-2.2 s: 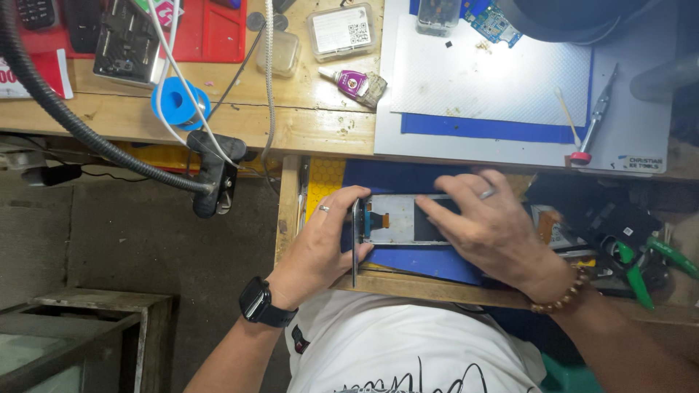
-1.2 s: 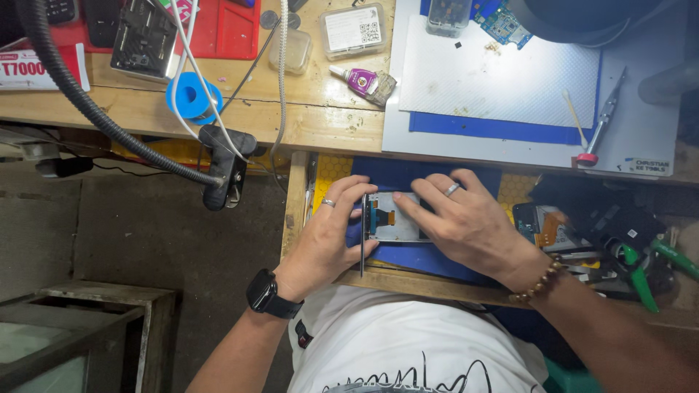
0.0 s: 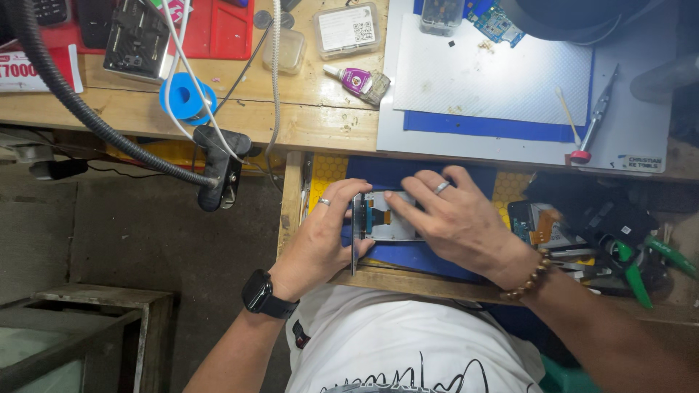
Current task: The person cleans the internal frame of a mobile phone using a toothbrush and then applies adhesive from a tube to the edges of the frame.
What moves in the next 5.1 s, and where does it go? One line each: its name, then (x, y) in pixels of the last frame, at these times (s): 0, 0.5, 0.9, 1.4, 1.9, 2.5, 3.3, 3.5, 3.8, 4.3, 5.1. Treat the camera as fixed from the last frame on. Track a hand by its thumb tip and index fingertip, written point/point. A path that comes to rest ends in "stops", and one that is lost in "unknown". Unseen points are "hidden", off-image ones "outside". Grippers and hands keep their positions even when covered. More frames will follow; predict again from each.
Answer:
opened smartphone with attached screen: (400, 219) (416, 217) (420, 216) (419, 217) (417, 215) (412, 216) (406, 218) (411, 217) stops
right hand: (412, 213)/(390, 192) (472, 219)/(452, 197) (474, 220)/(460, 199) (482, 223)/(473, 201) (461, 195)/(465, 192) (441, 198)/(447, 196) (415, 196)/(423, 196) (432, 193)/(441, 192) (426, 192)/(433, 192) (439, 191)/(446, 192) (451, 191)/(457, 190)

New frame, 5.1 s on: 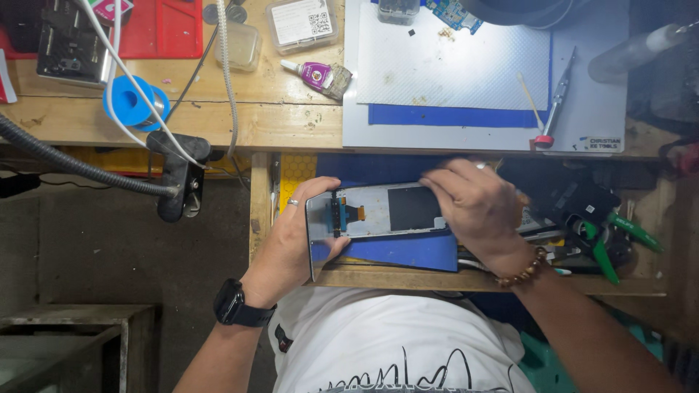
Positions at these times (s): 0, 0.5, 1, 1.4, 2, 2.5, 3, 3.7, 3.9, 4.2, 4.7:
opened smartphone with attached screen: (387, 211) (389, 211) (388, 211) (384, 211) (353, 216) (351, 217) (351, 215) (349, 216) (358, 215) (361, 214) (367, 212)
right hand: (422, 183)/(427, 181) (438, 180)/(443, 177) (434, 182)/(440, 179) (404, 184)/(413, 183) (350, 187)/(356, 186) (344, 187)/(351, 186) (349, 185)/(353, 185) (344, 186)/(349, 185) (355, 185)/(358, 184) (357, 188)/(360, 185) (375, 185)/(381, 183)

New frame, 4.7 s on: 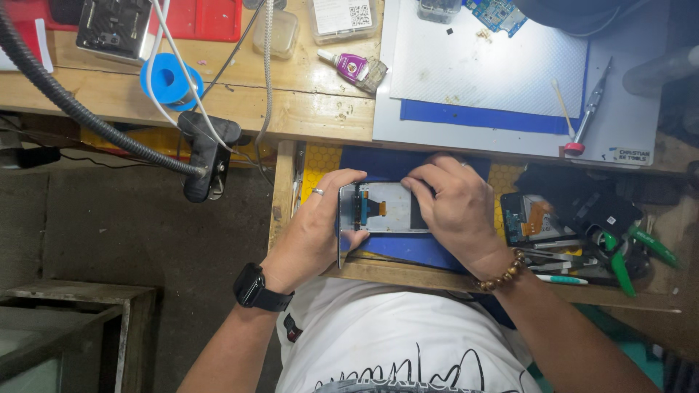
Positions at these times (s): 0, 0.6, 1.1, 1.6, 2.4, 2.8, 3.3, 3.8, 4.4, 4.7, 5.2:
opened smartphone with attached screen: (398, 207) (396, 208) (411, 209) stops
white and teal toothbrush: (550, 278) (550, 278) (550, 278) (550, 278) (547, 276) (579, 238) (526, 213) (546, 212) (494, 228) (517, 218) (502, 224)
right hand: (406, 182)/(411, 180) (389, 182)/(399, 182) (435, 180)/(443, 180) (466, 187)/(480, 177) (521, 284)/(521, 266) (591, 269)/(578, 243) (522, 241)/(515, 220) (526, 241)/(521, 223) (511, 248)/(502, 228) (512, 247)/(503, 223) (506, 252)/(505, 225)

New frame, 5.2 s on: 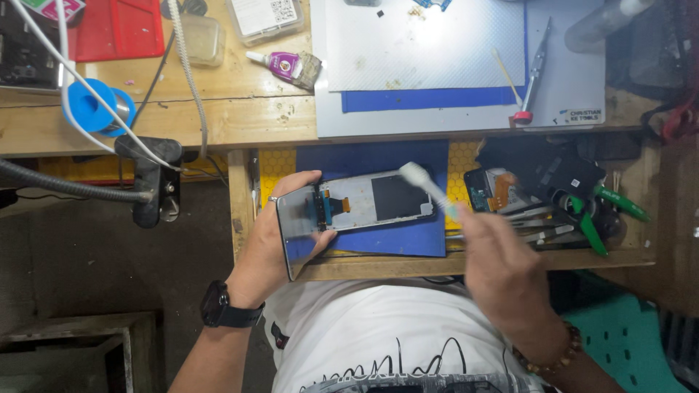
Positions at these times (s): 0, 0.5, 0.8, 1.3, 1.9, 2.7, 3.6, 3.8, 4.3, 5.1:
white and teal toothbrush: (449, 209) (466, 223) (446, 241) (429, 220) (399, 225) (405, 220) (433, 221) (423, 222) (469, 219) (482, 205)
right hand: (473, 232)/(468, 205) (481, 253)/(461, 234) (477, 254)/(460, 238) (466, 223)/(440, 218) (446, 227)/(418, 218) (434, 230)/(409, 221) (476, 227)/(444, 218) (471, 229)/(438, 219) (526, 221)/(488, 213) (525, 206)/(495, 197)

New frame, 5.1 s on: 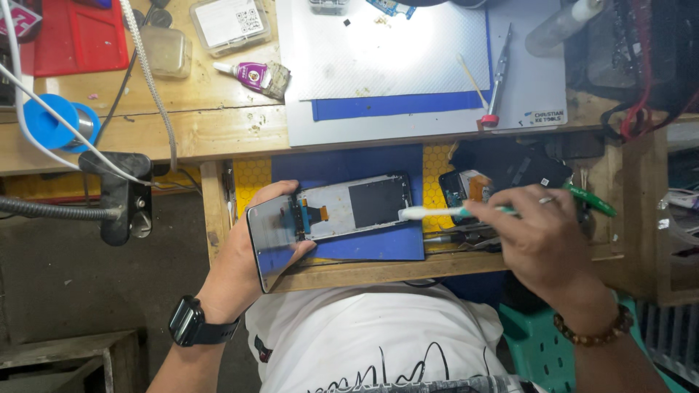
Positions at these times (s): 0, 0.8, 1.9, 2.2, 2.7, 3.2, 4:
white and teal toothbrush: (461, 212) (448, 191) (356, 192) (369, 189) (361, 189) (403, 183) (427, 189)
right hand: (504, 210)/(475, 202) (482, 200)/(461, 185) (388, 200)/(362, 186) (400, 195)/(381, 185) (395, 198)/(368, 190) (436, 184)/(411, 179) (461, 195)/(448, 183)

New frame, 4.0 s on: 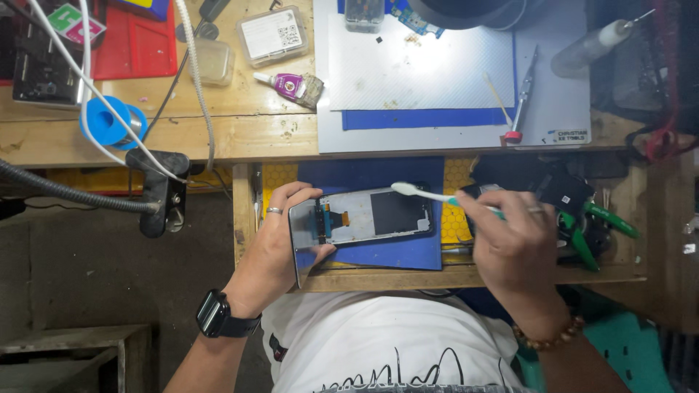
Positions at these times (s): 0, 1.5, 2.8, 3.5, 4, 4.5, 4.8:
opened smartphone with attached screen: (371, 216) (341, 224) (319, 214) (477, 214) (366, 197) (356, 209) (360, 212)
white and teal toothbrush: (452, 200) (466, 221) (466, 221) (466, 221) (466, 221) (466, 221) hidden
left hand: (332, 248)/(319, 193) (328, 250)/(311, 187) (315, 213)/(294, 166) (427, 226)/(440, 166) (326, 228)/(306, 167) (320, 239)/(303, 176) (327, 241)/(315, 173)
right hand: (486, 207)/(474, 194) (313, 276)/(306, 185) outside (653, 247)/(655, 253) unknown

